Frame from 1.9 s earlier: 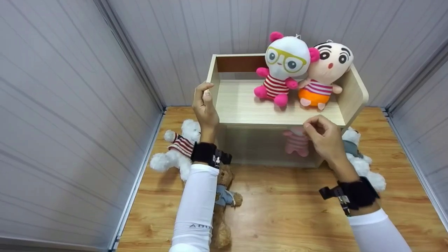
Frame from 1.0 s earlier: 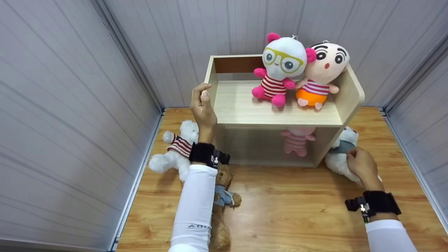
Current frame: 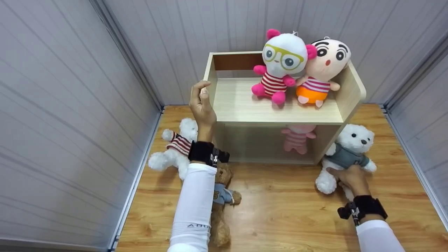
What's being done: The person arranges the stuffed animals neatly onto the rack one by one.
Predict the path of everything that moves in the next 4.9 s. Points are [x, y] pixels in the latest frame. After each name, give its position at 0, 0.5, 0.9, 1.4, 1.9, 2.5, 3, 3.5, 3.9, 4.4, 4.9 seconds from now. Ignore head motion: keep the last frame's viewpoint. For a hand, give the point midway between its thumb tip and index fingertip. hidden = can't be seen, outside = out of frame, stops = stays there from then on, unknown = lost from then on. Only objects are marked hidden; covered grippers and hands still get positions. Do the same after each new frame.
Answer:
white teddy bear in grey-green shirt: [346, 158] [347, 159] [347, 160] [347, 160] [348, 161] [345, 171] [312, 177] [284, 161] [276, 147] [275, 137] [272, 136]
right hand: [331, 170] [329, 172] [327, 172] [327, 171] [333, 172] [331, 175] [305, 180] [279, 165] [272, 151] [272, 140] [270, 139]

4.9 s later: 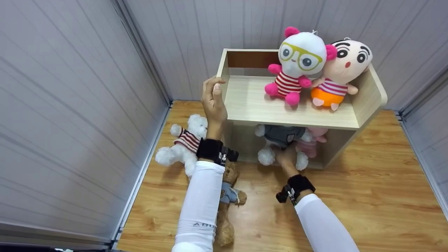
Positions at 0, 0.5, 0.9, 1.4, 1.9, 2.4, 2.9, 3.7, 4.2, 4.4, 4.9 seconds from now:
right hand: [279, 140] [281, 141] [276, 144] [285, 143] [297, 137] [325, 130] [379, 90] [372, 83] [372, 76] stops

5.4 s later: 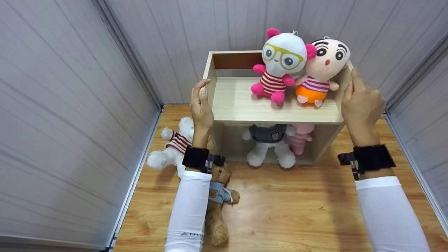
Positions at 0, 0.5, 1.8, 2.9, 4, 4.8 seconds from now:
brown teddy bear in blue hoodie: [218, 195] [218, 195] [214, 196] [216, 197] [226, 201] [239, 177]
left hand: [205, 84] [204, 94] [206, 171] [207, 179] [222, 179] [232, 154]

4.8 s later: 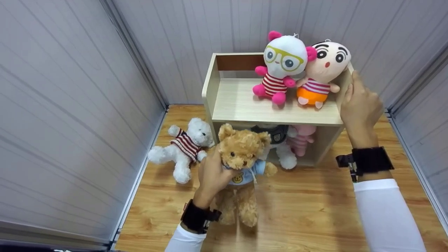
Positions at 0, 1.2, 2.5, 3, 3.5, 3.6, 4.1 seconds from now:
brown teddy bear in blue hoodie: [238, 175] [240, 110] [235, 81] [238, 78] [241, 76] stops
left hand: [232, 153] [224, 90] [215, 61] [223, 58] [226, 59] stops

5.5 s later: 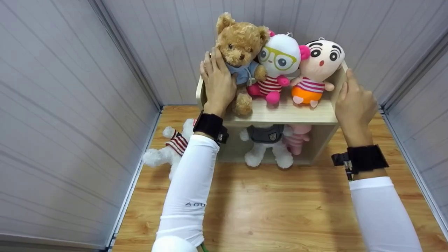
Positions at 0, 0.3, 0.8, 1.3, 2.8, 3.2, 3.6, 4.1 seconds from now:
left hand: [225, 60] [225, 59] [225, 62] [222, 61] [173, 125] [177, 137] [171, 144] [173, 148]

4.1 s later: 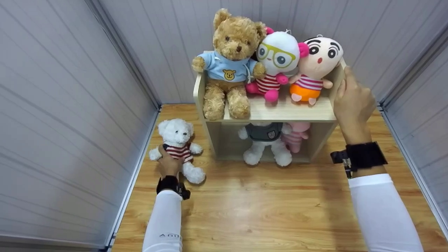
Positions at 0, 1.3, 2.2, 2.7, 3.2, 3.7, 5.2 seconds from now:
white teddy bear in red striped sweater: [177, 152] [194, 171] [211, 178] [228, 171] [232, 153] [234, 145] [237, 140]
left hand: [170, 150] [187, 171] [208, 177] [225, 165] [223, 147] [224, 137] [224, 135]

